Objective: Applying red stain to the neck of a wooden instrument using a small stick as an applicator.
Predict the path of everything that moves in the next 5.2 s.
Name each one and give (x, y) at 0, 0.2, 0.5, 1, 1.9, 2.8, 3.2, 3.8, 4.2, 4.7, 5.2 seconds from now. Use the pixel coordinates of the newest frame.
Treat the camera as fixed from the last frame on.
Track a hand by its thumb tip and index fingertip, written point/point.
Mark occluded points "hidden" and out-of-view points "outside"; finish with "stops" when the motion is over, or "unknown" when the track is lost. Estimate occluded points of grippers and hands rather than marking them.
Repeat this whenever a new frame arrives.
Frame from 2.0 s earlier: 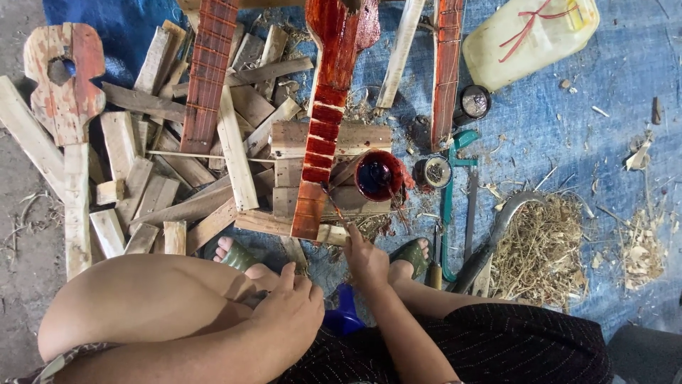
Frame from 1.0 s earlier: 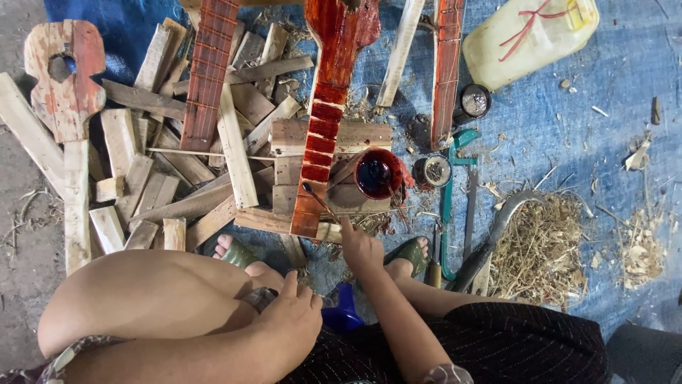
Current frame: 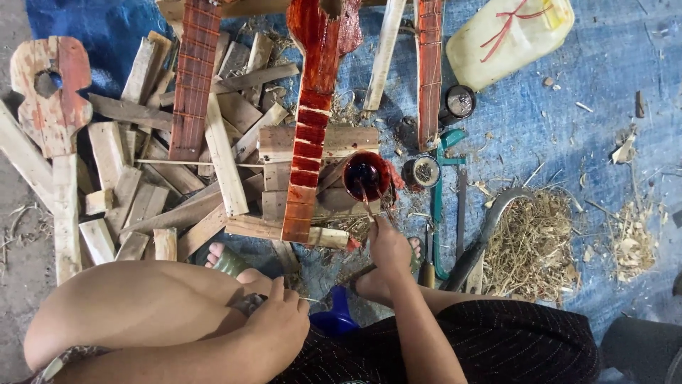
thin stain applicator stick: (367, 202) (368, 202) (361, 204) (308, 210) (314, 216) (321, 213) (334, 213) (329, 213) (337, 215) (369, 206) (379, 206)
left hand: (294, 341)/(297, 320) (297, 340)/(301, 319) (302, 337)/(300, 323) (301, 335)/(296, 322) (296, 338)/(297, 318) (295, 334)/(295, 317) (294, 334)/(295, 316) (296, 327)/(296, 311) (295, 327)/(296, 312) (288, 327)/(289, 315) (283, 328)/(289, 314)
right hand: (373, 225)/(376, 223) (377, 223)/(377, 222) (372, 233)/(372, 225) (325, 240)/(330, 238) (336, 243)/(342, 240) (358, 236)/(347, 221) (355, 239)/(355, 234) (350, 240)/(349, 228) (362, 254)/(356, 236) (382, 235)/(386, 227) (387, 234)/(387, 235)

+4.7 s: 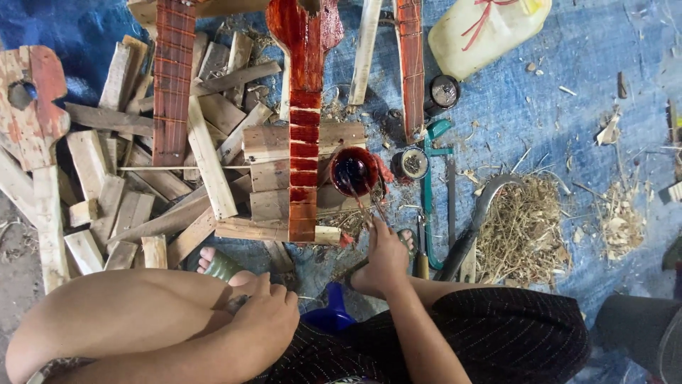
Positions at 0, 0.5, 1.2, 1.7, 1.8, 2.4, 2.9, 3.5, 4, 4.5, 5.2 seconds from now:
thin stain applicator stick: (358, 201) (368, 200) (325, 216) (328, 215) (329, 214) (329, 217) (326, 214) (325, 217) (319, 211) (367, 191) (325, 211)
left hand: (283, 326)/(284, 314) (278, 328)/(284, 313) (285, 333)/(288, 310) (282, 337)/(287, 311) (286, 333)/(288, 313) (287, 332)/(290, 312) (285, 334)/(288, 312) (283, 337)/(287, 315) (279, 325)/(284, 306) (320, 252)/(288, 240) (273, 232)/(273, 229)
right hand: (373, 228)/(377, 220) (378, 227)/(378, 229) (352, 249)/(349, 240) (358, 256)/(352, 239) (355, 246)/(350, 237) (345, 247)/(346, 239) (339, 242)/(339, 237) (358, 241)/(347, 228) (356, 243)/(343, 218) (392, 201)/(389, 193) (353, 226)/(348, 215)

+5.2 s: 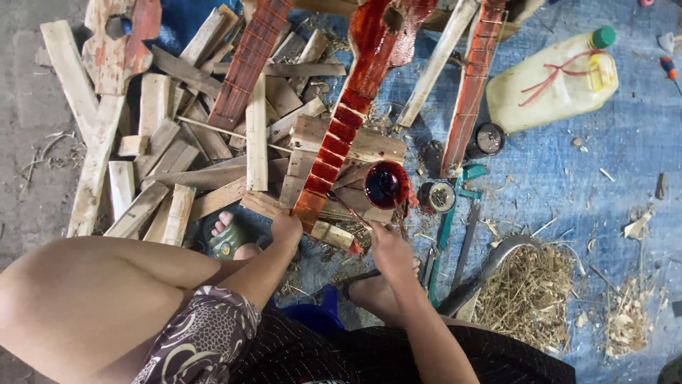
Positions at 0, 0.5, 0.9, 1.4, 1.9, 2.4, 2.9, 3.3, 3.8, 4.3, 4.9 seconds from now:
thin stain applicator stick: (351, 211) (332, 203) (351, 212) (342, 214) (329, 213) (334, 217) (335, 221) (329, 217) (390, 208) (386, 211) (318, 212)
right hand: (373, 233)/(371, 221) (356, 224)/(354, 214) (373, 233)/(371, 222) (370, 234)/(363, 220) (353, 231)/(350, 221) (357, 234)/(354, 226) (359, 236)/(355, 226) (354, 240)/(350, 227) (394, 232)/(400, 228) (395, 237)/(398, 230) (342, 231)/(342, 224)

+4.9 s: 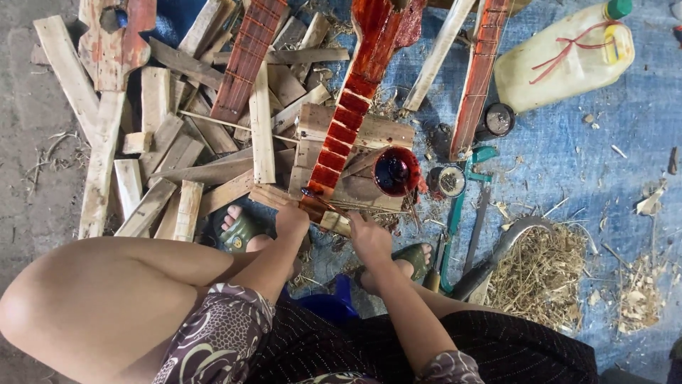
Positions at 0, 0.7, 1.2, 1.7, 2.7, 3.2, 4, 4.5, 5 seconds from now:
thin stain applicator stick: (327, 204) (343, 203) (346, 208) (351, 214) (353, 207) (352, 204) (395, 203) (402, 197) (351, 205)
glossy red-stained wooden instrument: (356, 95) (355, 95) (355, 95) (355, 96) (356, 96) (355, 92) (369, 61) (377, 66) (377, 66)
left hand: (297, 211)/(300, 210) (303, 211)/(301, 214) (303, 211)/(301, 213) (303, 210)/(301, 213) (300, 207)/(301, 215) (300, 208)/(301, 212) (311, 181)/(308, 179) (321, 162)/(312, 147) (276, 259)/(281, 239)
right hand: (352, 222)/(351, 215) (365, 223)/(363, 214) (369, 227)/(366, 217) (372, 226)/(366, 217) (379, 225)/(373, 215) (374, 227)/(370, 218) (400, 232)/(405, 219) (407, 223)/(413, 215) (368, 233)/(369, 220)

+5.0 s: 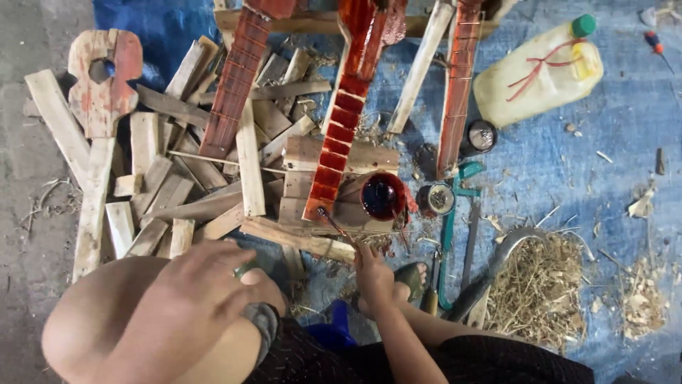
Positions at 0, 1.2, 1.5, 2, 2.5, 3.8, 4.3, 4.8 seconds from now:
left hand: (253, 297)/(257, 276) (269, 326)/(275, 277) (263, 326)/(275, 277) (257, 325)/(272, 277) (251, 321)/(273, 274) (256, 326)/(273, 278) stops
right hand: (357, 255)/(357, 242) (372, 259)/(360, 240) (357, 250)/(354, 234) (366, 254)/(365, 240) (362, 261)/(360, 246) (358, 258)/(360, 249) (356, 256)/(354, 247) (363, 256)/(359, 244)

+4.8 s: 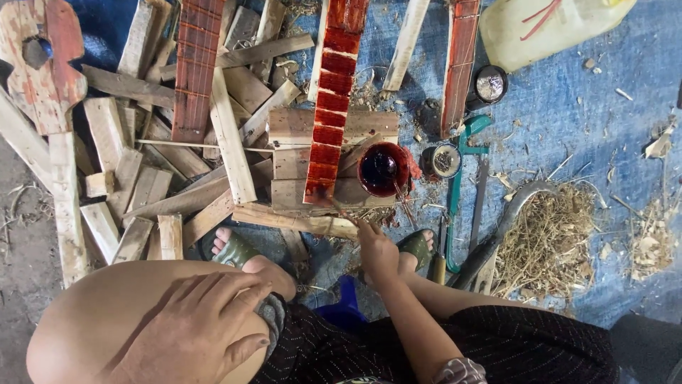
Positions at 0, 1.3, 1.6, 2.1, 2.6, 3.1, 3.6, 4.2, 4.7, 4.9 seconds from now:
thin stain applicator stick: (341, 210) (339, 212) (334, 208) (344, 212) (352, 215) (357, 214) (347, 210) (335, 211) stops
left hand: (257, 341)/(268, 286) (256, 342)/(267, 287) (250, 341)/(266, 287) (252, 341)/(267, 285) (253, 341)/(267, 286) (256, 338)/(266, 285) (254, 338)/(267, 286) (262, 334)/(268, 283) (312, 359)/(314, 310) (323, 352)/(324, 304)
right hand: (365, 234)/(361, 221) (363, 236)/(361, 226) (365, 230)/(357, 217) (379, 239)/(365, 224) (378, 241)/(370, 226) (374, 236)/(374, 222) (375, 238)/(370, 220) (363, 232)/(358, 223) stops

